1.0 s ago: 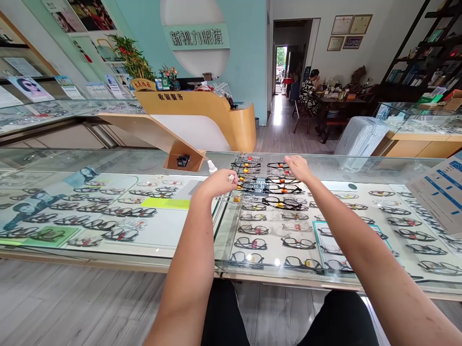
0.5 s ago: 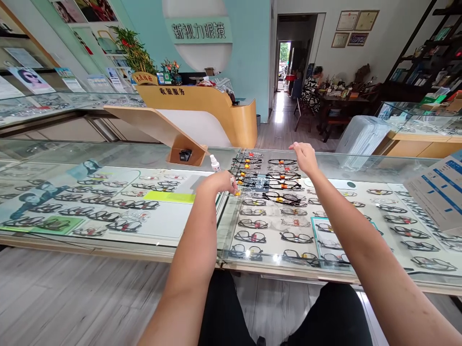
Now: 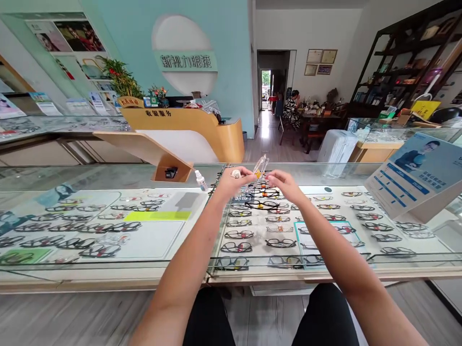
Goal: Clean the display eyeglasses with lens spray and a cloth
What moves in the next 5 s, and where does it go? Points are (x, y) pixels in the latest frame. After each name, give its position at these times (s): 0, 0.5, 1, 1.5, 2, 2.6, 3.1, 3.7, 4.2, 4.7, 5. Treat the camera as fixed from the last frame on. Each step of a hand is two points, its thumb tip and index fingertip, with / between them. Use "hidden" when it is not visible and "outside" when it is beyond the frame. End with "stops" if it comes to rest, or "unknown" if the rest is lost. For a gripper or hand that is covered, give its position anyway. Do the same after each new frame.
clear-framed eyeglasses with a yellow tag: (259, 171) (273, 170) (271, 173) (273, 173) (271, 178) (269, 180) (269, 180) (269, 180) (269, 181) (272, 176) (270, 175)
cream cleaning cloth: (236, 174) (246, 179) (247, 181) (249, 181) (255, 188) (256, 190) (257, 190) (257, 190) (257, 191) (254, 187) (252, 183)
left hand: (259, 178)/(252, 179) (261, 177)/(255, 178) (264, 178)/(258, 182) (266, 181)/(259, 185) (264, 189)/(260, 193) (263, 193)/(261, 194) (263, 194)/(261, 194) (263, 193)/(261, 194) (263, 193)/(261, 195) (258, 188)/(261, 189) (261, 183)/(258, 185)

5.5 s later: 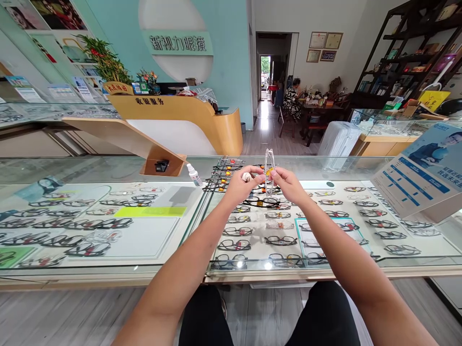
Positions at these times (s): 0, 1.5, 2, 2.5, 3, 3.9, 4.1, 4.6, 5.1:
clear-framed eyeglasses with a yellow tag: (269, 172) (257, 166) (262, 169) (265, 172) (256, 166) (275, 166) (276, 164) stops
small white spray bottle: (194, 175) (194, 175) (194, 175) (194, 175) (194, 175) (194, 175) (192, 173) (189, 171) (191, 161)
cream cleaning cloth: (247, 177) (238, 172) (244, 175) (246, 178) (241, 174) (222, 174) (204, 180) (207, 182) (207, 178)
left hand: (267, 178)/(262, 176) (256, 170)/(252, 174) (262, 174)/(257, 175) (267, 177)/(260, 177) (260, 170)/(255, 173) (216, 148)/(217, 163) (183, 156)/(187, 165) (199, 164)/(193, 166) (200, 156)/(198, 159)
right hand: (271, 171)/(271, 182) (292, 164)/(294, 168) (281, 172)/(283, 177) (269, 173)/(278, 175) (278, 181)/(273, 180) (264, 177)/(263, 169) (266, 176)/(265, 169) stops

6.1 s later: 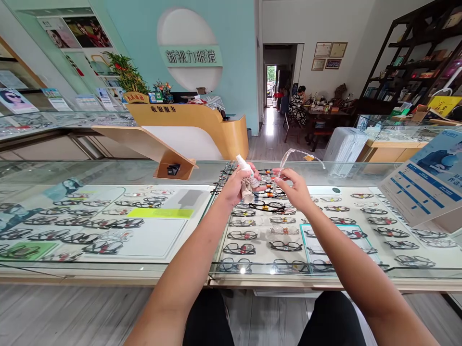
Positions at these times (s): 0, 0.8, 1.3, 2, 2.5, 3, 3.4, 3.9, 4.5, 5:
clear-framed eyeglasses with a yellow tag: (284, 166) (267, 178) (279, 171) (285, 167) (285, 168) (287, 167) (283, 168) (276, 174) (293, 164) (287, 167)
small white spray bottle: (246, 169) (247, 178) (258, 184) (192, 171) (198, 177) (199, 177) stops
cream cleaning cloth: (248, 192) hidden hidden hidden hidden (210, 168) (256, 178) (266, 188) (269, 186) (266, 182)
left hand: (254, 173)/(253, 170) (258, 170)/(255, 179) (268, 180)/(263, 185) (200, 171)/(197, 173) (207, 176)/(200, 178) (202, 161)/(192, 154) (260, 171)/(253, 165) (267, 176)/(265, 172) (268, 185)/(273, 180) (265, 180)/(266, 172)
right hand: (275, 179)/(271, 175) (267, 187)/(259, 192) (279, 175)/(269, 175) (287, 168)/(276, 168) (287, 169)/(276, 169) (291, 166)/(280, 166) (287, 169)/(277, 170) (280, 177)/(269, 181) (297, 164)/(286, 167) (286, 170)/(279, 177)

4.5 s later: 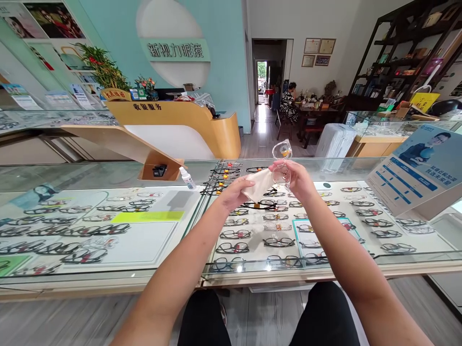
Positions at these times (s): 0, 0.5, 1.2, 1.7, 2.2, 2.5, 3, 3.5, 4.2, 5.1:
clear-framed eyeglasses with a yellow tag: (282, 161) (275, 164) (268, 167) (267, 169) (265, 168) stops
left hand: (257, 183)/(263, 178) (254, 178)/(256, 170) (266, 185)/(266, 178) (268, 182)/(256, 180) (271, 185)/(267, 180) (266, 182)/(267, 178) (265, 181)/(262, 188) (274, 190)/(269, 184) (263, 177)/(261, 179) (274, 189)/(267, 182)
right hand: (285, 161)/(274, 164) (274, 167)/(268, 175) (267, 172)/(260, 174) (265, 174)/(256, 175) (262, 179)/(255, 172) (264, 182)/(256, 170) (263, 184)/(253, 172) (268, 170)/(254, 174) (265, 173)/(249, 177) (268, 171)/(258, 174)

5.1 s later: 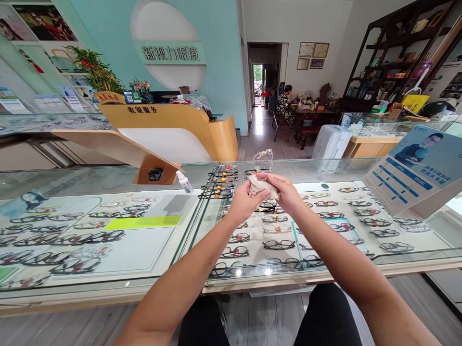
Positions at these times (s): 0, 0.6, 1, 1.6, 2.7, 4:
clear-framed eyeglasses with a yellow tag: (263, 169) (265, 172) (261, 167) (264, 183) (260, 193) (260, 184)
cream cleaning cloth: (263, 186) (261, 189) (258, 184) (254, 178) (249, 182) hidden
left hand: (275, 192)/(267, 184) (263, 180)/(263, 181) unknown
right hand: (268, 173)/(258, 176) (265, 176)/(254, 179) (270, 173)/(262, 179) (265, 183)/(262, 193) (256, 193)/(250, 203) (262, 185)/(257, 194)

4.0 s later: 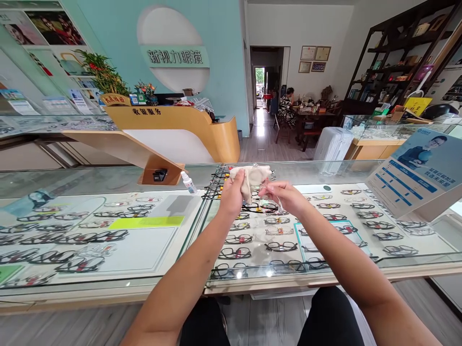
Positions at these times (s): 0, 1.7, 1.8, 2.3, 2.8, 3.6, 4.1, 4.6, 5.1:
clear-framed eyeglasses with a yellow tag: (264, 185) (300, 159) (304, 160) (292, 158) (268, 170) (270, 129) (259, 112) stops
cream cleaning cloth: hidden (274, 189) (278, 198) (289, 231) (287, 234) stops
right hand: (266, 186)/(260, 195) (294, 165)/(288, 169) (302, 159)/(295, 165) (295, 159)/(285, 163) (282, 174)/(277, 185) (327, 136)/(320, 145) (284, 142)/(304, 95) (330, 113)/(312, 112) (338, 107)/(315, 123)

